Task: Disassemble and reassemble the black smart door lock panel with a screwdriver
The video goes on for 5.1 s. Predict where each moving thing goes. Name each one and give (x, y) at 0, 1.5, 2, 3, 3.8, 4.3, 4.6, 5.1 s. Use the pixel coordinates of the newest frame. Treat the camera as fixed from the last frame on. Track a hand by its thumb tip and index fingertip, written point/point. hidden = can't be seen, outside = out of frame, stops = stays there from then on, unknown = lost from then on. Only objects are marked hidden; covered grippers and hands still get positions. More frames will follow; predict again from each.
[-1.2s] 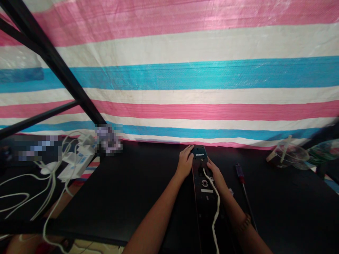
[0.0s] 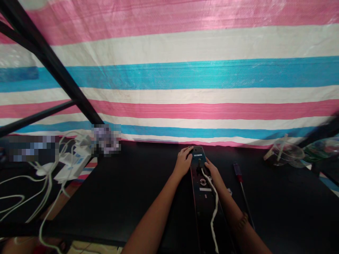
black smart door lock panel: (206, 195) (207, 198) (208, 203) (206, 196) (207, 198) stops

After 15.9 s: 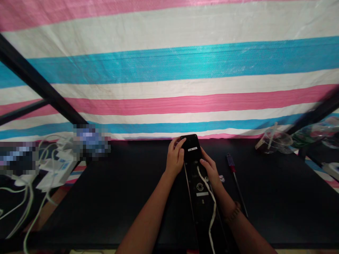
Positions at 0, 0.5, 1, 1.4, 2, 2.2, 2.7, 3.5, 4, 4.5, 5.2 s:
black smart door lock panel: (203, 199) (202, 196) (200, 192) (200, 190) (198, 185) (196, 184) (198, 192) (203, 203) (203, 204) (205, 205) (201, 207)
screwdriver with purple and red handle: (233, 171) (233, 171) (233, 171) (233, 171) (233, 171) (233, 171) (236, 173) (223, 175) (207, 184) (211, 192) (197, 189)
left hand: (182, 149)/(185, 139) (182, 147)/(185, 139) (182, 147)/(185, 139) (183, 147)/(186, 140) (184, 150)/(185, 146) (184, 153)/(185, 147) (191, 193)/(186, 186) (193, 203)/(187, 188) (192, 189)/(186, 175) (191, 192)/(187, 176) (191, 193)/(191, 180)
right hand: (200, 158)/(199, 147) (200, 157)/(198, 147) (199, 155)/(196, 147) (199, 155)/(196, 148) (197, 154)/(194, 150) (197, 154)/(193, 150) (228, 168)/(230, 167) (213, 179)/(208, 180) (205, 191)/(196, 188) (203, 191)/(196, 193) (196, 188)/(186, 188)

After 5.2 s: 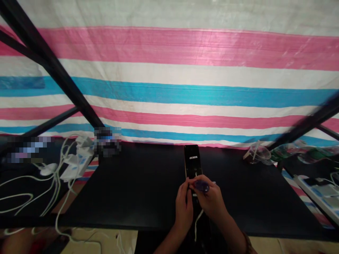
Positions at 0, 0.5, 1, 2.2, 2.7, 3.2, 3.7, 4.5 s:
screwdriver with purple and red handle: (195, 185) (187, 189) (192, 184) (198, 179) (195, 182) (194, 183) (195, 185) (202, 180)
left hand: (189, 190)/(189, 180) (187, 187)/(187, 183) (187, 187)/(186, 186) (190, 185)/(191, 181) stops

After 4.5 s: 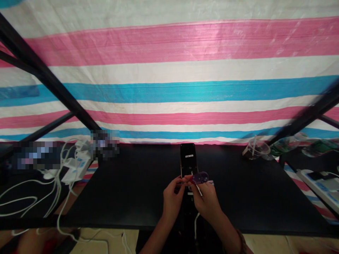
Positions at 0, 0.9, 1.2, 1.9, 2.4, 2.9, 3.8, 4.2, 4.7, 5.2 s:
screwdriver with purple and red handle: (192, 179) (206, 180) (207, 181) (208, 180) (209, 179) (210, 180) (209, 181) (213, 182) stops
right hand: (192, 183)/(183, 182) (199, 182)/(192, 182) (200, 182)/(194, 181) (201, 181)/(195, 181) (201, 181)/(195, 181) (203, 181)/(197, 182) (203, 182)/(197, 181) (205, 183)/(200, 182) stops

